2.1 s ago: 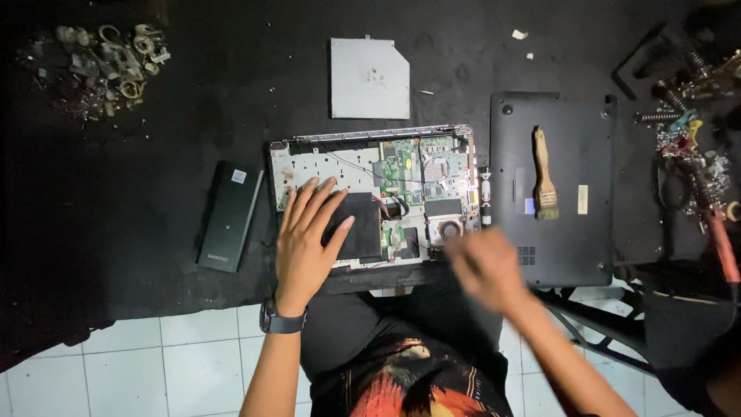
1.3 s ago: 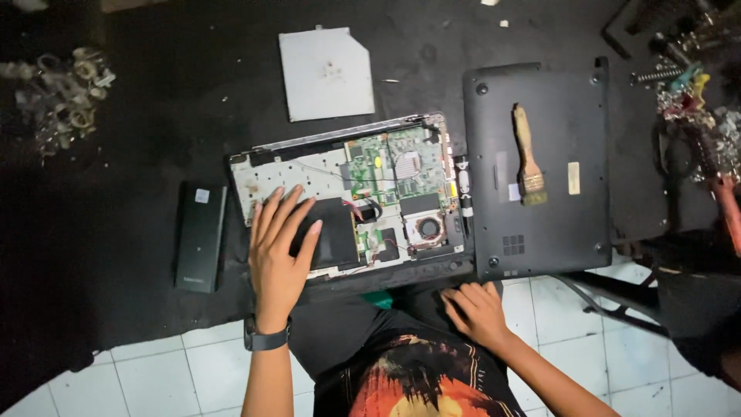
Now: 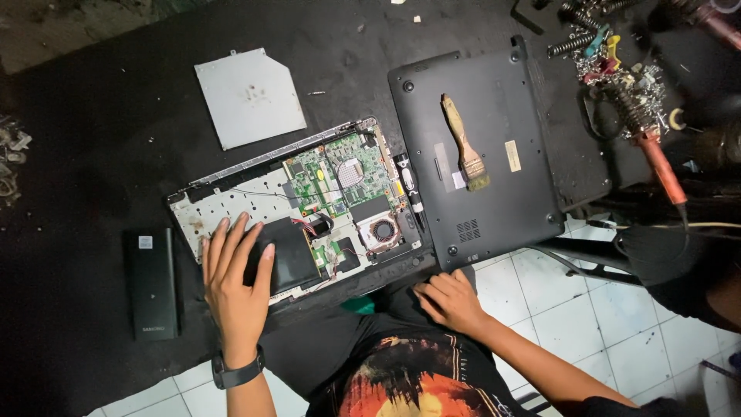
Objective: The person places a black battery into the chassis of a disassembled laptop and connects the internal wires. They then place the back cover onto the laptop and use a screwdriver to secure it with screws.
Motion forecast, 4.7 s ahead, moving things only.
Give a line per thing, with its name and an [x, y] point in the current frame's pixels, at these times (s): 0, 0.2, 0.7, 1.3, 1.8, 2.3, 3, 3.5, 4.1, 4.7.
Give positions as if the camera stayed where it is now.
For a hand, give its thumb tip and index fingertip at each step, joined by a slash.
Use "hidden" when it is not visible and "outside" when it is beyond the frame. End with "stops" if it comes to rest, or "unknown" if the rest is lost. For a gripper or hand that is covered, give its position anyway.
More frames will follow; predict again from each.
left hand: [271, 251]/[261, 227] [271, 250]/[261, 226] [271, 251]/[262, 227] [271, 251]/[262, 227] [268, 247]/[260, 227] [272, 254]/[262, 226] [325, 275]/[292, 233] [327, 276]/[291, 236] [325, 276]/[292, 234] [278, 307]/[231, 271]

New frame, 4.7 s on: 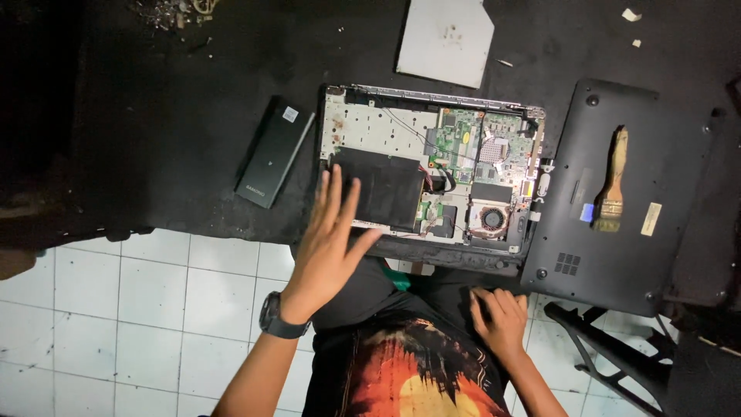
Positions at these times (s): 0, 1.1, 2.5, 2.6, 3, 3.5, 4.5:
wooden-handled paintbrush: [614, 181] [608, 121] [562, 74] stops
black and white screwdriver: [541, 192] [541, 192] [570, 150] [584, 118] [566, 25] [554, 30] [524, 45]
right hand: [474, 295]/[475, 293] [601, 127]/[621, 137] [563, 148]/[564, 134] [580, 119]/[585, 96] [569, 5]/[591, 1] [556, 5]/outside [574, 319]/[550, 309]

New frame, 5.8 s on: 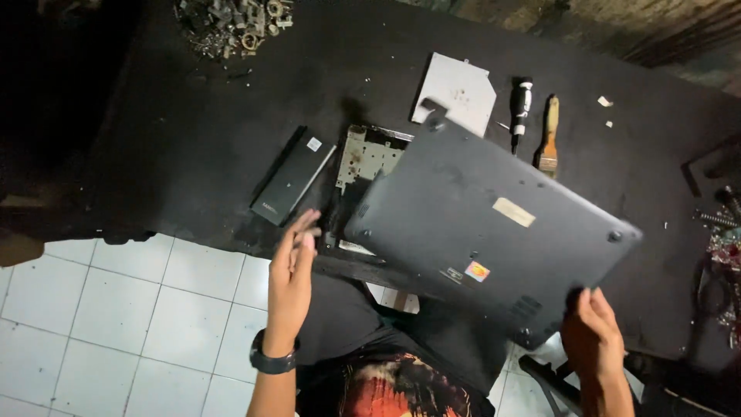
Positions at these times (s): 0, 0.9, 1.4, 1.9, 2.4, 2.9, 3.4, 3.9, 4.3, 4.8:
black laptop back cover: [491, 229] [430, 213] [431, 211] [436, 213] [433, 258] [430, 256] [432, 254] [435, 260] stops
laptop chassis with motherboard: [368, 174] [368, 174] [429, 213] [433, 216] [429, 257] [426, 256] [425, 253] [427, 259] stops
left hand: [311, 241]/[316, 214] [344, 249]/[319, 223] [347, 248]/[319, 226] [353, 248]/[323, 228] [340, 298]/[317, 270] [321, 289]/[323, 305] [319, 292]/[321, 312] [323, 293]/[345, 297] [328, 294]/[342, 301] [325, 292]/[341, 294]
right hand: [586, 294]/[590, 310] [517, 236]/[530, 230] [511, 247]/[528, 244] [512, 250]/[524, 247] [509, 298]/[521, 290] [510, 325]/[495, 327] [504, 325]/[497, 340] [458, 322]/[466, 363] [454, 324]/[460, 354] [507, 328]/[498, 335]

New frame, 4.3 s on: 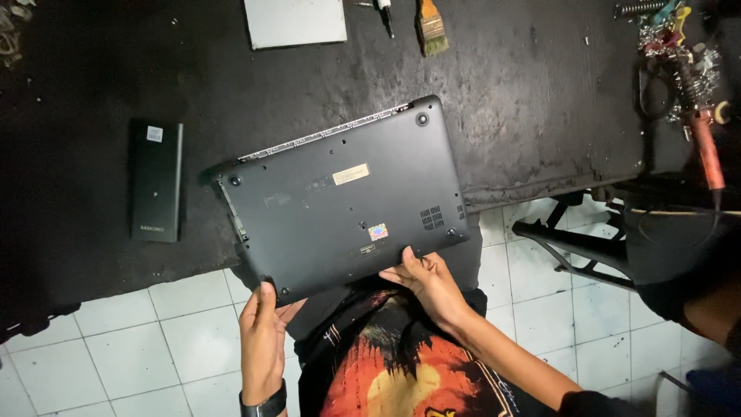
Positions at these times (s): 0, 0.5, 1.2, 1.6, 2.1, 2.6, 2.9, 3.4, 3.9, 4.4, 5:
black and white screwdriver: [386, 10] [386, 10] [386, 10] [386, 10] [386, 10] [386, 10] [386, 10] [386, 10] [386, 10] [386, 10] outside
black laptop back cover: [344, 203] [343, 205] [347, 211] [346, 209] [342, 203] [362, 185] [360, 170] [346, 152] stops
laptop chassis with motherboard: [344, 203] [343, 205] [347, 211] [346, 209] [343, 203] [362, 185] [360, 170] [346, 152] stops
left hand: [266, 284]/[288, 281] [261, 284]/[285, 274] [259, 284]/[277, 265] [259, 281]/[272, 266] [257, 282]/[277, 264] [290, 271]/[286, 279] [276, 266]/[263, 279] [302, 149]/[234, 90] [306, 139]/[248, 95] [308, 139]/[251, 95] [304, 140]/[277, 90]
right hand: [407, 250]/[424, 275] [458, 231]/[454, 240] [464, 118]/[438, 117] [433, 105]/[455, 121] [424, 135]/[437, 89] [356, 238]/[344, 184] [351, 212]/[341, 163] [340, 189]/[328, 140] [372, 149]/[363, 99] [371, 149]/[364, 98] outside

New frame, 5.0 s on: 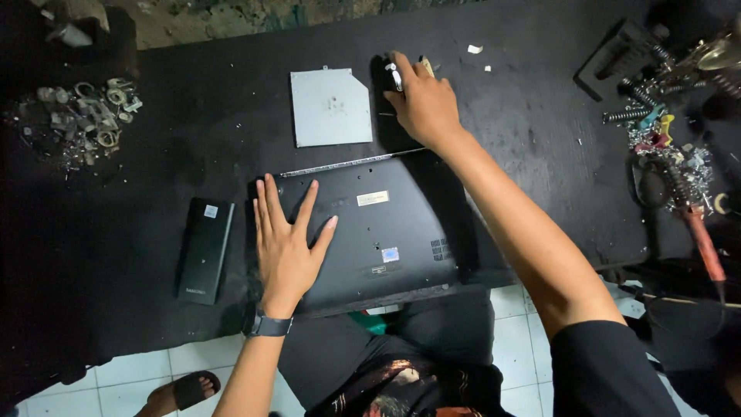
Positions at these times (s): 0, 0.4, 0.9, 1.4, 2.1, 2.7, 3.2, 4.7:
black and white screwdriver: [395, 78] [482, 95] [479, 124] [475, 131] [479, 127] [407, 137] [373, 162] [287, 178]
left hand: [333, 221]/[315, 181] [333, 221]/[316, 180] [335, 220]/[314, 184] [336, 220]/[314, 184] [335, 220]/[314, 183] [334, 219]/[314, 183] [332, 220]/[320, 186] [333, 221]/[316, 201]
right hand: [391, 92]/[394, 54] [479, 100]/[506, 63] [468, 136]/[507, 104] [460, 147]/[497, 115] [458, 145]/[512, 107] [390, 158]/[436, 114] [370, 175]/[375, 150] [297, 185]/[281, 164]

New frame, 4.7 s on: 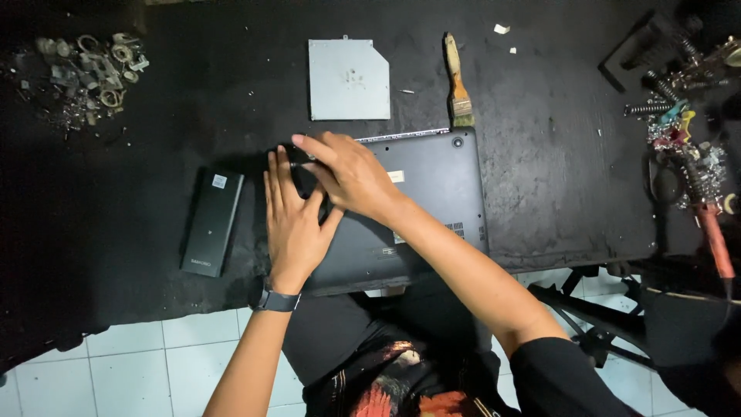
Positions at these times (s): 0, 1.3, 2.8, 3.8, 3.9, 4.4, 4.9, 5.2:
black and white screwdriver: [301, 153] [396, 229] [507, 218] [521, 259] [512, 261] [497, 266] [468, 266] [461, 269]
left hand: [346, 201]/[329, 179] [352, 198]/[341, 163] stops
right hand: [312, 161]/[298, 137] [396, 237]/[385, 230] [489, 222]/[530, 211] [494, 260]/[551, 254] [489, 262]/[545, 256] [471, 271]/[529, 262] [448, 268]/[486, 260] [446, 273]/[473, 270]

